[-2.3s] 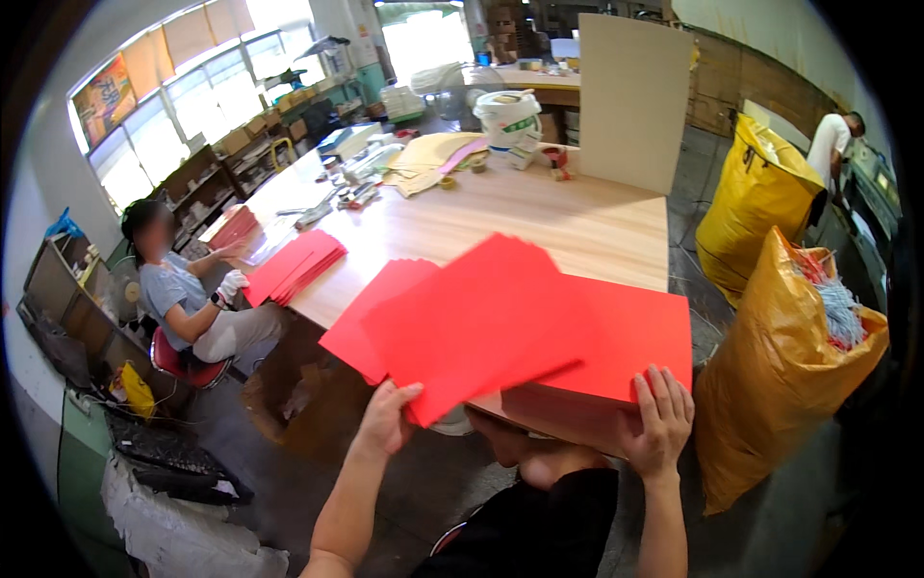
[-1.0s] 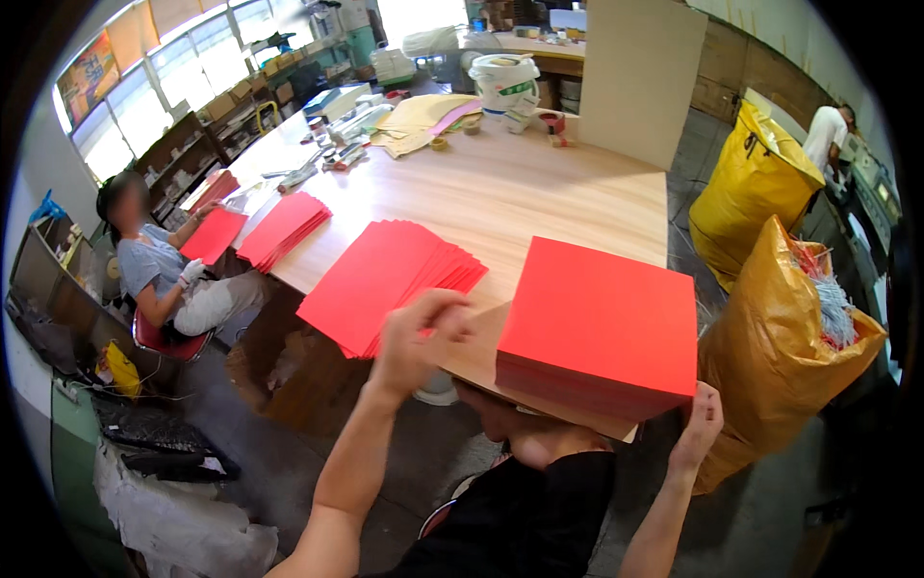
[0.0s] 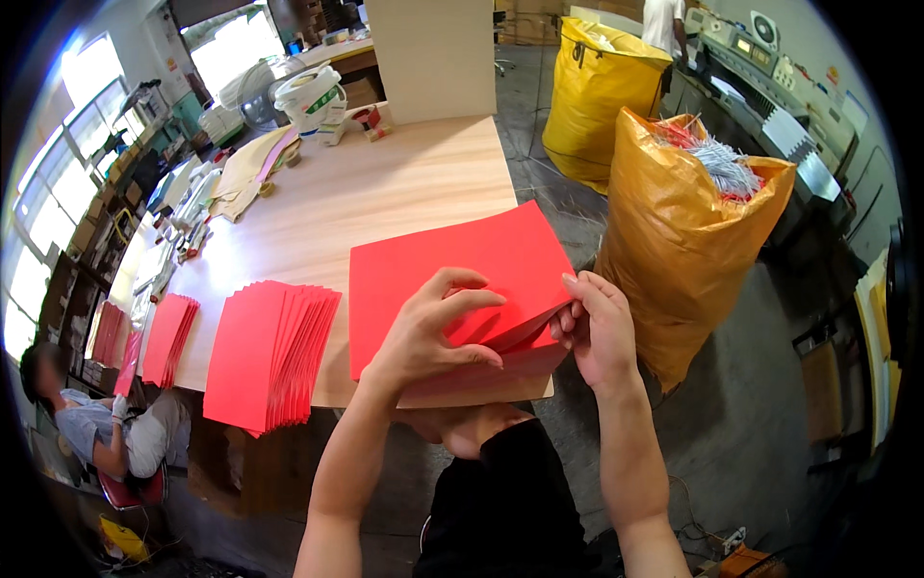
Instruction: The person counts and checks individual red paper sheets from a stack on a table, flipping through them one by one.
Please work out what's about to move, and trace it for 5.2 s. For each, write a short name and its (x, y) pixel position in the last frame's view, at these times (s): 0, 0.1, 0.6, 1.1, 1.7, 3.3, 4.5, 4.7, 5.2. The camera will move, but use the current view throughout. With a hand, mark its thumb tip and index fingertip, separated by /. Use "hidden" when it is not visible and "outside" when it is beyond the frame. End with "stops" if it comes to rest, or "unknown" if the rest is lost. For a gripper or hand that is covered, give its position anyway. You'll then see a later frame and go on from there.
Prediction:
left hand: (502, 356)/(499, 301) (498, 355)/(493, 305) (488, 323)/(490, 270) (496, 349)/(499, 297) (498, 354)/(513, 290) (502, 351)/(506, 303) (484, 315)/(507, 287) (487, 330)/(508, 308) (498, 343)/(520, 303)
right hand: (568, 273)/(584, 307) (568, 272)/(583, 306) (555, 263)/(565, 307) (562, 265)/(566, 301) (515, 366)/(505, 335) (563, 268)/(568, 305) (547, 274)/(561, 311) (568, 304)/(582, 313) (516, 363)/(518, 332)

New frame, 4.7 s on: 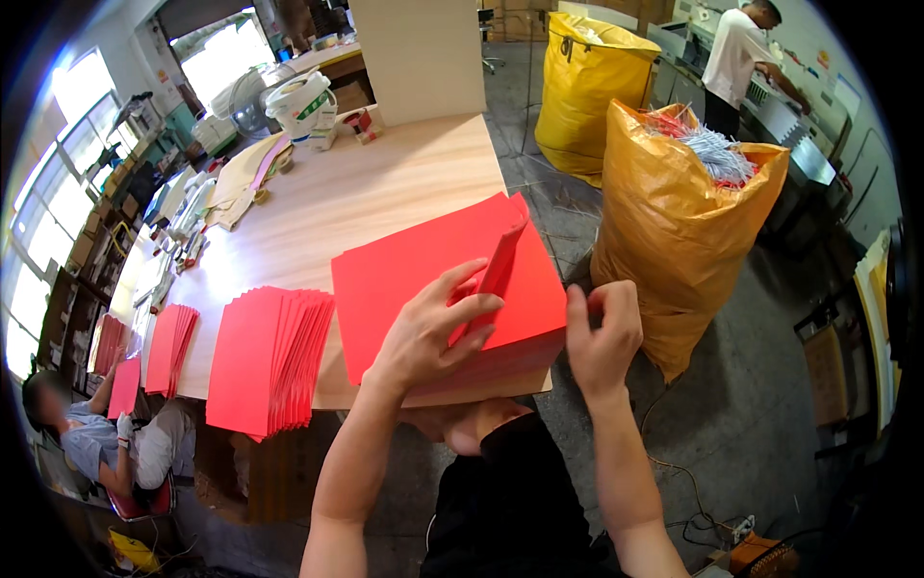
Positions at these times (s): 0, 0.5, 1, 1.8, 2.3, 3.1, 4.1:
left hand: (480, 327)/(499, 303) (492, 339)/(511, 298) (500, 326)/(508, 279) (502, 340)/(507, 298) (498, 340)/(507, 296) (500, 343)/(503, 296) (502, 326)/(506, 265)
right hand: (559, 297)/(574, 305) (510, 358)/(511, 327) (560, 320)/(579, 324) (552, 264)/(557, 298) (559, 260)/(558, 303) (563, 269)/(566, 305) (564, 315)/(587, 327)

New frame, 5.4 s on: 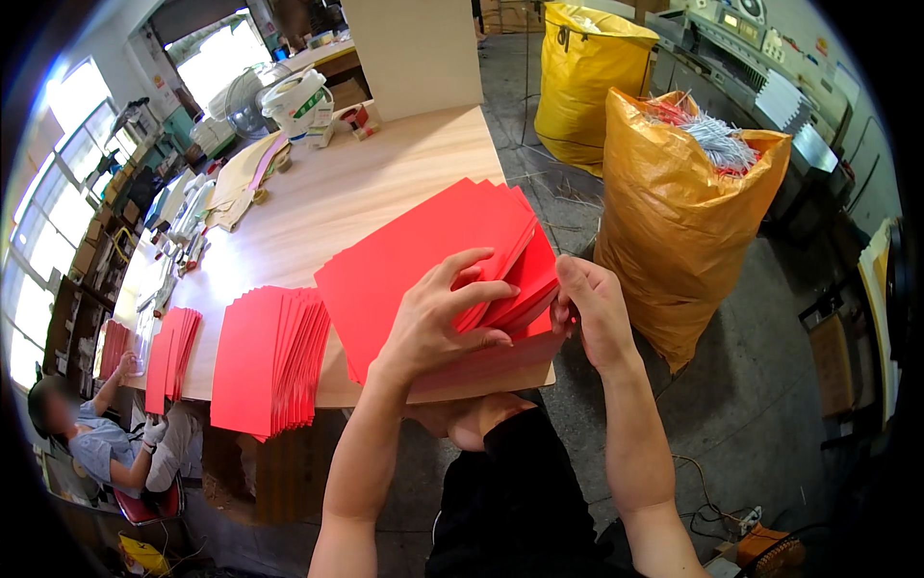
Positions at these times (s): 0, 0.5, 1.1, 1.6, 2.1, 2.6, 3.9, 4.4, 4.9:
batch of red paper sheets: (426, 270) (427, 270) (428, 272) (441, 268) (452, 281) (450, 304) (263, 359) stops
left hand: (504, 341)/(510, 290) (494, 315)/(512, 289) (506, 337)/(511, 290) (479, 333)/(510, 277) (372, 383)/(374, 376) (391, 386)/(406, 367) (238, 420)/(258, 426) (249, 406)/(268, 394) (252, 407)/(266, 395)
right hand: (563, 254)/(561, 300) (549, 262)/(561, 296) (557, 307)/(566, 306) (511, 363)/(499, 323) (502, 357)/(505, 331) (489, 369)/(505, 332) (522, 342)/(518, 306) stops

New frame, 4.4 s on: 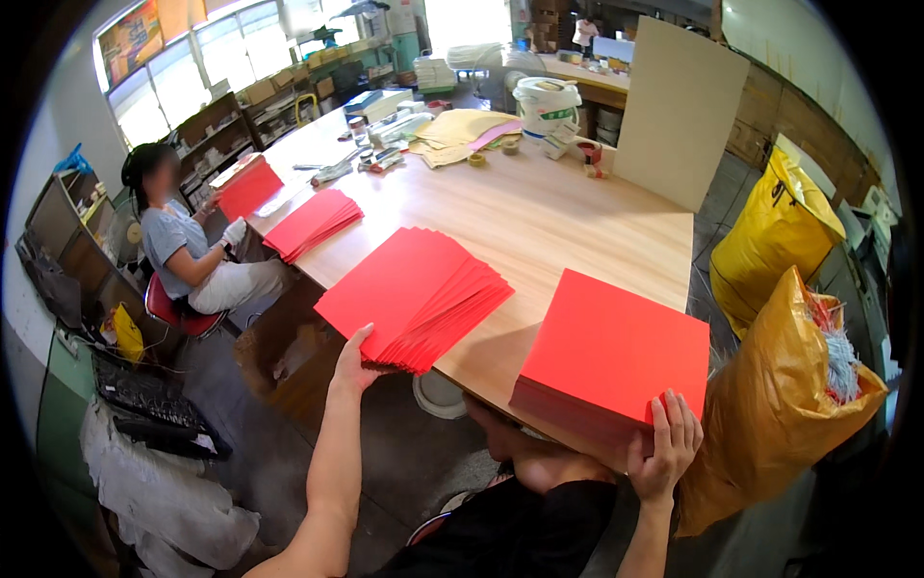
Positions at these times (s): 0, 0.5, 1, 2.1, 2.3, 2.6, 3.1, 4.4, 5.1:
left hand: (366, 318)/(385, 320) (367, 322)/(383, 320) (372, 316)/(381, 315) (375, 313)/(386, 316) (357, 317)/(379, 319) (423, 334)/(423, 313) (631, 374)/(646, 369) (631, 394)/(655, 359) (626, 412)/(647, 379)
right hand: (642, 431)/(658, 402) (642, 431)/(656, 401) (640, 432)/(656, 402) (642, 433)/(658, 402) (669, 439)/(684, 411) (700, 432)/(690, 436) (694, 424)/(702, 447) (715, 375)/(702, 409) (724, 389)/(709, 413)

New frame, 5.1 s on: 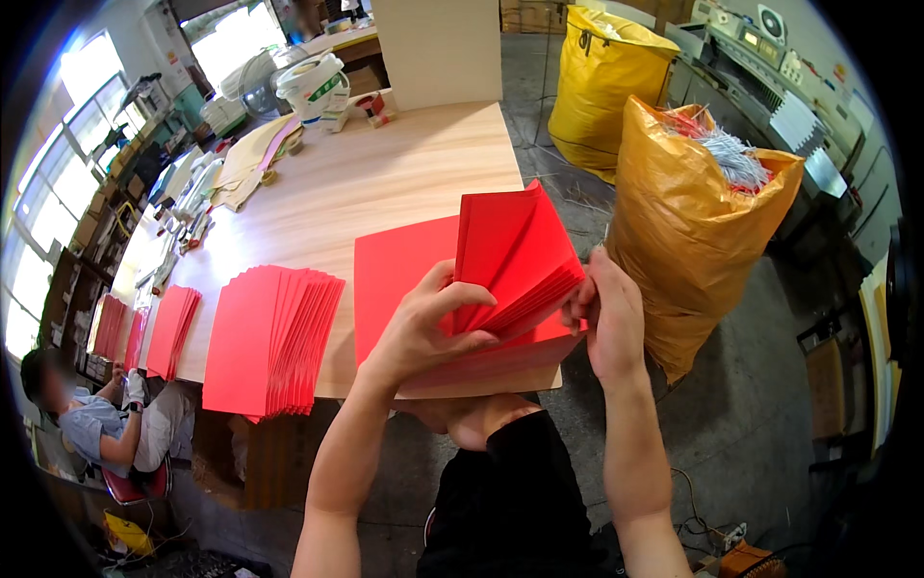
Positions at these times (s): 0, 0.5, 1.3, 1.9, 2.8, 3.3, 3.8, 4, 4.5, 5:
left hand: (493, 343)/(491, 300) (498, 350)/(517, 293) (502, 329)/(508, 288) (489, 319)/(509, 299) (486, 315)/(512, 278) (497, 342)/(502, 298) (497, 338)/(500, 294) (495, 344)/(529, 305) (500, 329)/(511, 286) (496, 317)/(526, 286)
right hand: (588, 261)/(587, 295) (524, 363)/(512, 325) (578, 315)/(604, 324) (561, 262)/(570, 296) (549, 262)/(559, 294) (570, 254)/(577, 290) (543, 340)/(550, 316) (520, 364)/(511, 325) (525, 347)/(527, 317) (553, 294)/(582, 311)

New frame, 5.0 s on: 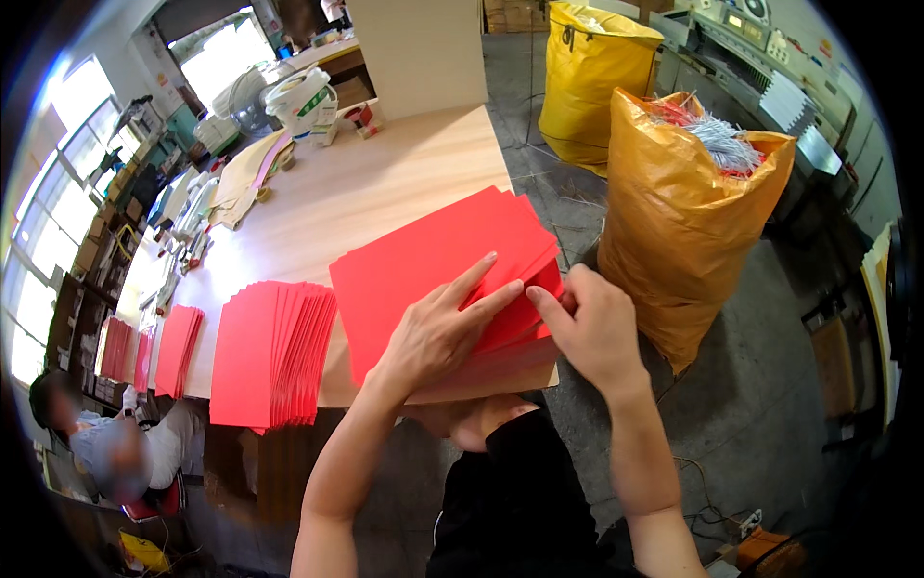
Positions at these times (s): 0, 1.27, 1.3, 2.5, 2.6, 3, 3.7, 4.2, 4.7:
left hand: (485, 319)/(513, 286) (493, 345)/(504, 295) (494, 344)/(504, 294) (491, 341)/(506, 292) (492, 343)/(513, 296) (491, 334)/(501, 282) (487, 311)/(515, 283) (503, 342)/(510, 295) (497, 340)/(508, 291)
right hand: (540, 292)/(571, 307) (563, 257)/(558, 300) (563, 258)/(558, 300) (540, 324)/(543, 312) (519, 347)/(516, 318) (518, 353)/(508, 319) (534, 286)/(559, 303) (553, 262)/(558, 295) (561, 261)/(560, 298)

